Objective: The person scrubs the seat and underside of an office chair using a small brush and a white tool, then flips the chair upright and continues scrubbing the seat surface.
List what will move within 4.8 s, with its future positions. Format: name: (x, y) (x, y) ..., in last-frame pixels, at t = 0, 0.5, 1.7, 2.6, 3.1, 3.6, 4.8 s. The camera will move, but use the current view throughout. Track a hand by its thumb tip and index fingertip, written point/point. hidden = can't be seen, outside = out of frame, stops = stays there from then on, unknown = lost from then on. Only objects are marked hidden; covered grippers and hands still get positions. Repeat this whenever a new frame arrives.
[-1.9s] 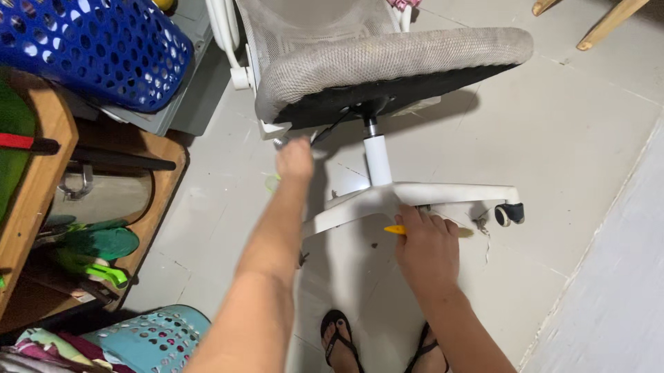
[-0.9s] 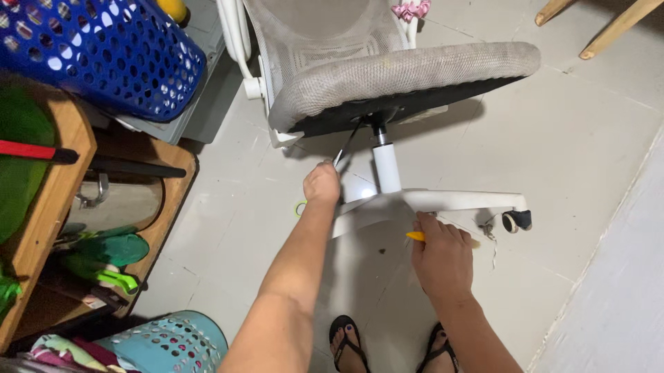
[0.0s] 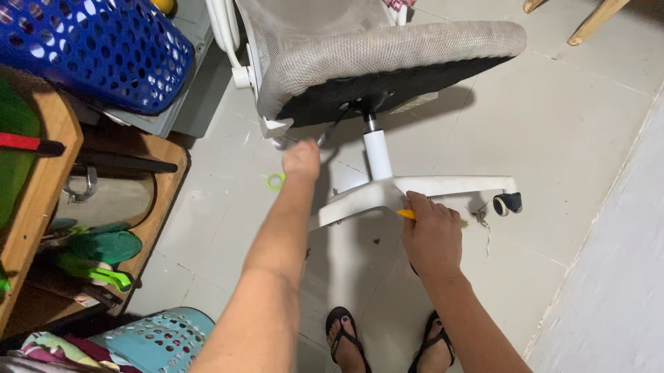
grey and white office chair: (368, 106) (367, 115) (363, 153) (367, 155) (363, 155) (358, 150) (356, 148)
green-handled scissors: (296, 163) (305, 175) (298, 172) (295, 177) (305, 183) stops
small yellow-handled brush: (431, 218) (427, 217) hidden (397, 183) (372, 157) (375, 163) (386, 133)
left hand: (309, 153)/(310, 152) (321, 157)/(321, 155) (309, 165)/(309, 164) (316, 161)/(306, 161) (324, 175)/(318, 172) (308, 173)/(310, 169) (311, 176)/(310, 170)
right hand: (407, 208)/(410, 200) (414, 208)/(409, 202) (396, 202)/(377, 214) (383, 186)/(383, 185) (364, 159)/(369, 153) (366, 162)/(366, 160) (373, 127)/(375, 132)

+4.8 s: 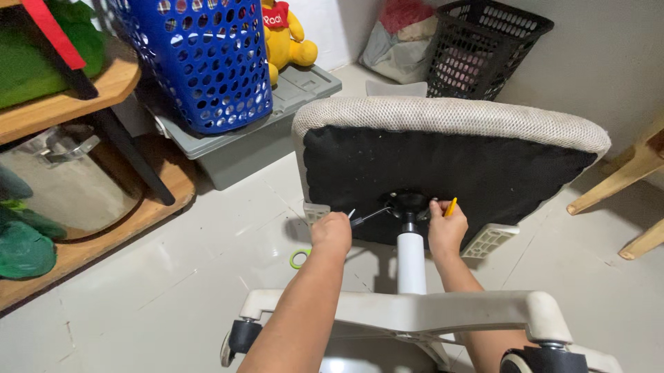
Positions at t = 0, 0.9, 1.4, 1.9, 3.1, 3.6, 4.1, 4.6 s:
grey and white office chair: (410, 214) (416, 216) (420, 220) (423, 223) (408, 213) (406, 215) stops
green-handled scissors: (324, 239) (445, 243) (416, 215) (381, 278) (399, 276) (400, 277) (402, 278) (395, 280)
small yellow-handled brush: (448, 214) (472, 259) (473, 255) hidden (438, 208) (443, 208) (445, 209) (436, 209)
left hand: (337, 236)/(338, 231) (444, 203)/(455, 211) (405, 181)/(420, 183) (406, 252)/(408, 257) (411, 242)/(412, 246) (411, 243)/(413, 248) (412, 243)/(414, 247) (406, 248)/(407, 252)
right hand: (433, 202)/(433, 210) (444, 257)/(443, 246) (468, 238)/(456, 234) (449, 289)/(446, 276) (434, 204)/(440, 207) (436, 199)/(444, 203) (437, 200)/(442, 208) (431, 202)/(436, 205)

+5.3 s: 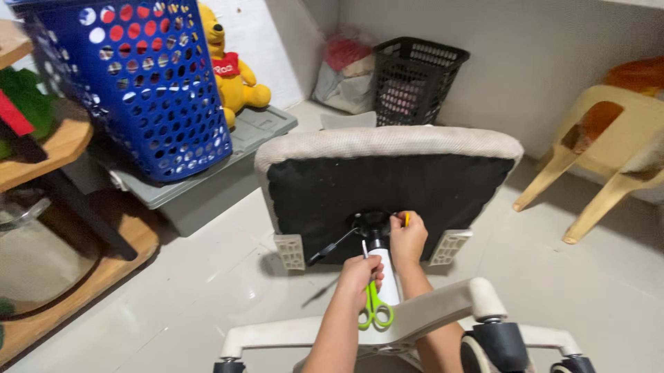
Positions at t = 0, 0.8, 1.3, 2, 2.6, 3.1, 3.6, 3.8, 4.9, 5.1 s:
green-handled scissors: (371, 292) (376, 294) (383, 286) (368, 284) (368, 280) (372, 282) (370, 262) (367, 258) (344, 276) (346, 271)
small yellow-handled brush: (407, 221) (411, 229) (409, 263) (380, 263) (379, 259) (383, 264) (356, 239) (345, 236) (315, 269) (318, 261)
left hand: (379, 258)/(380, 260) (382, 259)/(384, 263) (395, 249)/(402, 247) (370, 244)/(377, 248) (370, 243)/(376, 248) (371, 246)/(376, 248) (347, 234)/(353, 228) (342, 234)/(346, 226) (316, 265)/(316, 258) (317, 261)/(318, 253)
right hand: (396, 216)/(401, 218) (398, 214)/(397, 225) (406, 225)/(389, 224) (390, 215)/(394, 221) (396, 209)/(389, 218) (395, 216)/(392, 228) (370, 261)/(362, 240) (361, 261)/(355, 251) (335, 260)/(333, 250) (338, 260)/(334, 253)

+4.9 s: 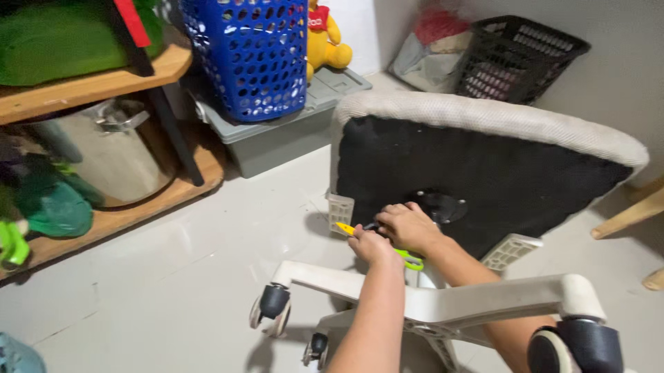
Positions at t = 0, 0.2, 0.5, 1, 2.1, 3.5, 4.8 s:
green-handled scissors: (386, 250) (389, 246) (405, 249) (447, 292) (419, 217) (419, 267) (416, 260)
small yellow-handled brush: (359, 235) (363, 229) (390, 223) (470, 274) (401, 203) (488, 180) (462, 214)
left hand: (361, 231)/(362, 225) (363, 228)/(365, 221) (389, 213)/(394, 215) (490, 284)/(463, 290) (400, 198)/(393, 180) (441, 237)/(429, 245) (439, 237)/(423, 242)
right hand: (382, 231)/(381, 222) (384, 232)/(381, 225) (421, 195)/(421, 184) (450, 192)/(455, 195) (468, 201)/(448, 206) (477, 185)/(477, 179) (462, 216)/(453, 204)

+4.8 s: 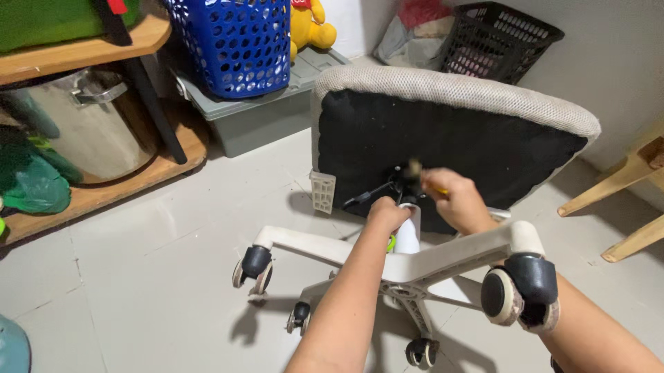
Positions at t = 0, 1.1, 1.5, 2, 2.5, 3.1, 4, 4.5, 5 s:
green-handled scissors: (391, 232) (380, 227) (363, 210) (358, 207) (361, 206) (378, 205) (391, 210) (399, 227) (398, 234)
small yellow-handled brush: (431, 183) (403, 184) (392, 192) (387, 158) (452, 171) (499, 178) (460, 230) (561, 310) outside
left hand: (412, 209)/(398, 215) (389, 202)/(380, 202) (339, 189)/(342, 189) (333, 197)/(328, 196) (345, 191)/(338, 186) (382, 185)/(385, 181) (407, 209)/(401, 196) (425, 230)/(423, 219) (425, 237)/(423, 230)
right hand: (431, 186)/(422, 174) (403, 187)/(394, 176) (394, 191)/(382, 183) (383, 171)/(377, 166) (448, 175)/(443, 171) (502, 210)/(498, 200) (463, 247)/(454, 240) (560, 312)/(551, 307) outside

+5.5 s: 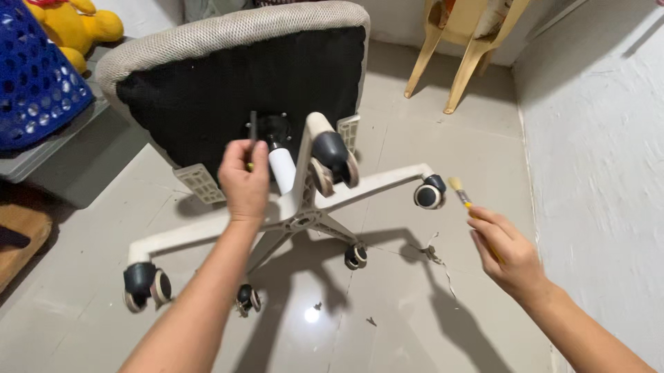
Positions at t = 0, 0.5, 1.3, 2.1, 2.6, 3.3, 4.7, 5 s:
grey and white office chair: (274, 137) (274, 137) (280, 146) (292, 152) (291, 152) (289, 152) (286, 137) (279, 147)
green-handled scissors: (252, 157) (364, 285) (397, 240) (388, 244) (384, 246) (380, 244) (288, 236) (280, 238)
small yellow-handled brush: (475, 214) (466, 218) (483, 229) (470, 249) (472, 234) (470, 245) (431, 241) (404, 278)
left hand: (262, 144)/(260, 150) (378, 275)/(370, 274) (414, 224)/(411, 213) (404, 229)/(404, 222) (399, 231)/(399, 225) (397, 228)/(394, 223) (314, 237)/(312, 234) (309, 226)/(309, 227)
right hand: (477, 237)/(475, 226) (464, 214)/(444, 193) (458, 225)/(437, 196) (440, 249)/(430, 247) (451, 225)/(428, 196) (447, 241)/(427, 208) (400, 241)/(374, 218) (370, 280)/(342, 253)

